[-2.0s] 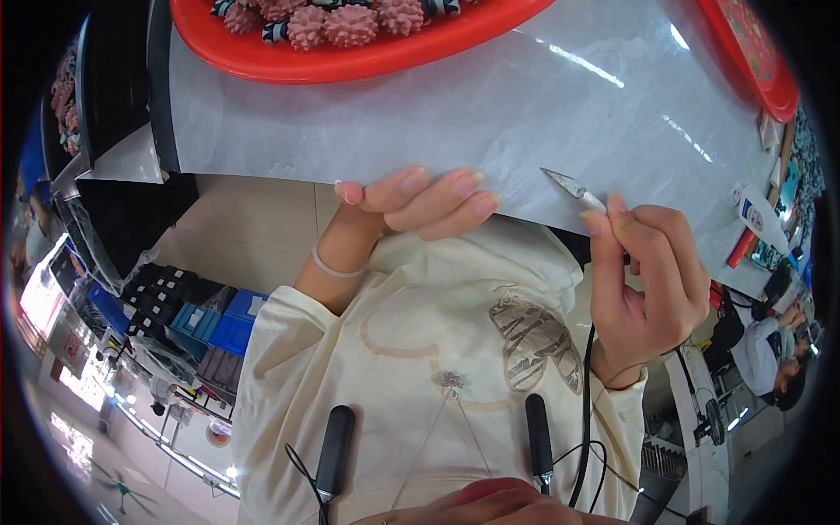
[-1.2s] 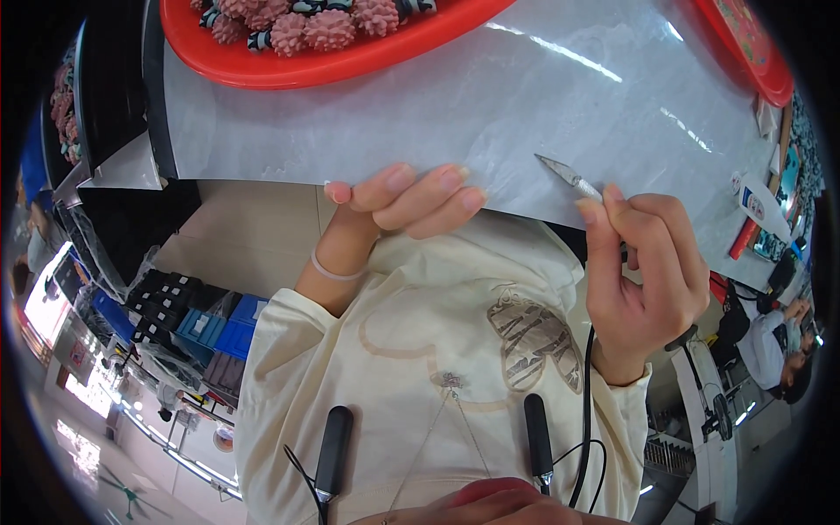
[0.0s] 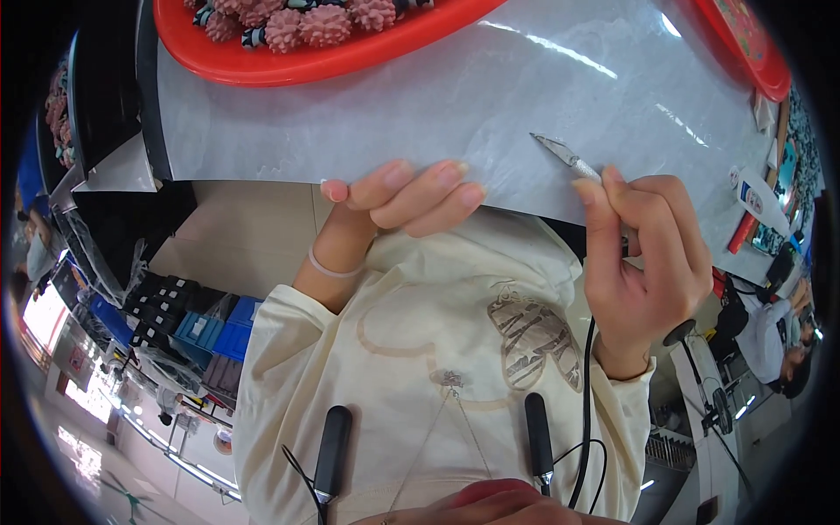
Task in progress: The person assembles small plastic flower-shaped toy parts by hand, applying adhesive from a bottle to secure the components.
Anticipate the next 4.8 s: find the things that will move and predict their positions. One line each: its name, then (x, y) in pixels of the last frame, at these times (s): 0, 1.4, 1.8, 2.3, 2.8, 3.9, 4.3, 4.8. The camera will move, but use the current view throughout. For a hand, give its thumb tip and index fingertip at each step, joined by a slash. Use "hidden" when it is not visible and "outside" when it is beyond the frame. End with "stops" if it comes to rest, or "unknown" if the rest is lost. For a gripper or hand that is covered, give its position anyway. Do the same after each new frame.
silver craft knife: (585, 171) (599, 150) (595, 174) (596, 154) (605, 131) (603, 143) (602, 159) (604, 156)
right hand: (590, 181)/(612, 190) (608, 168)/(625, 181) (604, 179)/(623, 190) (600, 168)/(622, 185) (614, 154)/(635, 176) (608, 155)/(628, 170) (611, 159)/(633, 182) (615, 156)/(639, 184)

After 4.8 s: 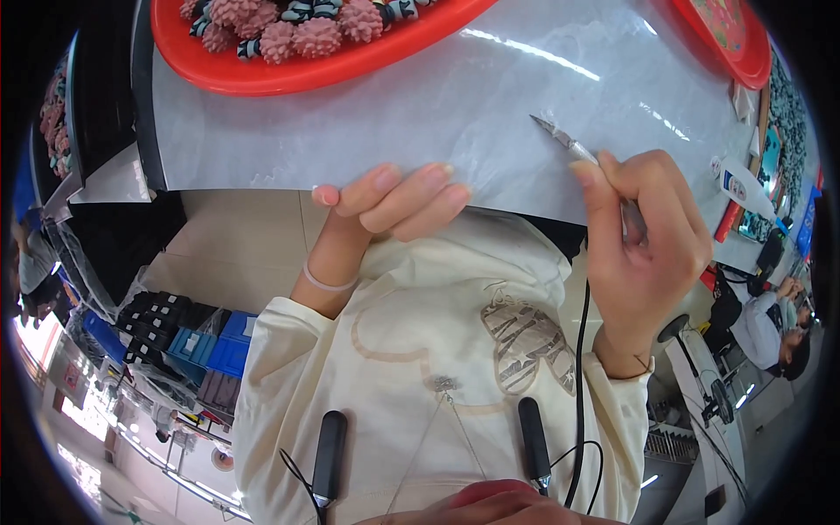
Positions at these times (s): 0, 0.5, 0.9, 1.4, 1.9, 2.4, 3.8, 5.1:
silver craft knife: (583, 154) (579, 155) (581, 163) (583, 140) (582, 137) (581, 141) (562, 181) (529, 188)
left hand: (453, 202)/(467, 197) (451, 199)/(462, 196) (458, 206)/(462, 196) (448, 215)/(463, 197) (450, 215)/(461, 200) (455, 226)/(469, 199) (460, 215)/(475, 201) (466, 204)/(483, 201)
right hand: (593, 153)/(618, 178) (587, 165)/(613, 182) (588, 167)/(613, 187) (591, 152)/(617, 173) (594, 155)/(615, 171) (594, 160)/(617, 175) (581, 184)/(597, 188) (555, 189)/(564, 191)

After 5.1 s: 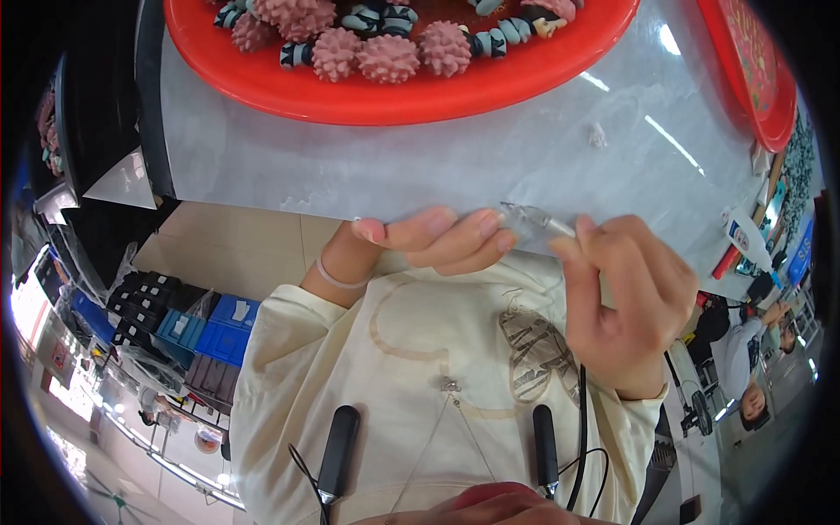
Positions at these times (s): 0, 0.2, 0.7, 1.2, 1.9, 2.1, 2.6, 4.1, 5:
silver craft knife: (560, 227) (565, 193) (562, 184) (544, 210) (592, 165) (571, 214) (538, 201) (580, 223) (508, 320)
left hand: (491, 227)/(512, 231) (489, 223)/(513, 230) (499, 233)/(522, 239) (507, 232)/(525, 236) (497, 233)/(518, 234) (497, 232)/(518, 233) (497, 229)/(519, 232) (493, 233)/(507, 226) (480, 330)/(463, 313)
right hand: (584, 230)/(595, 237) (585, 212)/(598, 216) (587, 195)/(601, 216) (578, 198)/(588, 206) (602, 199)/(615, 200) (593, 214)/(607, 223) (573, 199)/(589, 215) (594, 240)/(610, 243) (531, 312)/(554, 325)

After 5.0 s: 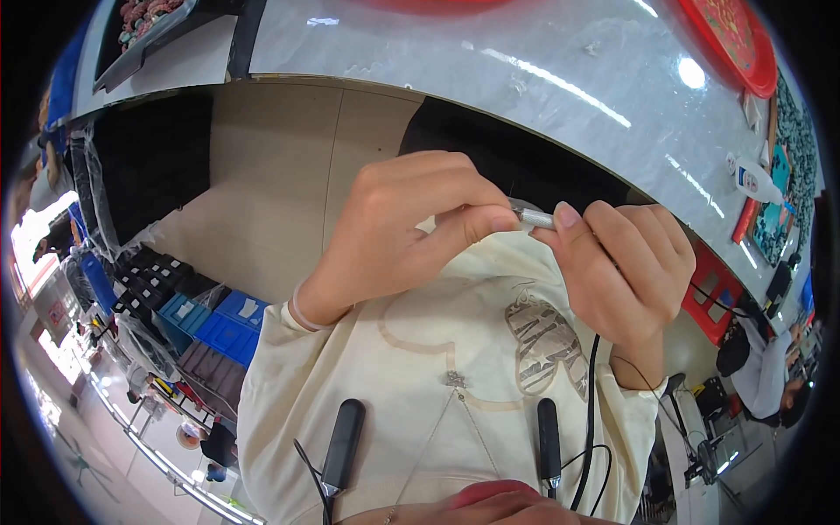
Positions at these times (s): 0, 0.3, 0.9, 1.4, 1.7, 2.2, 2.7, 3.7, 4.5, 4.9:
silver craft knife: (538, 219) (591, 209) (628, 210) (672, 226) (666, 213) (655, 210) (651, 196) (652, 208) (641, 210) (635, 220)
left hand: (510, 230)/(493, 214) (367, 130)/(372, 128) (522, 132)/(554, 71) (450, 172)/(474, 130) (383, 132)/(385, 106) (427, 97)/(419, 91) (288, 145)/(287, 139) (355, 122)/(349, 118) (352, 123)/(344, 124) (330, 120)/(341, 113)
right hand: (561, 215)/(586, 221) (594, 215)/(623, 210) (621, 219)/(650, 213) (660, 226)/(686, 224) (653, 214)/(678, 211) (644, 211)/(667, 209) (640, 199)/(663, 193) (642, 211)/(663, 204) (636, 212)/(658, 208) (630, 225)/(651, 220)

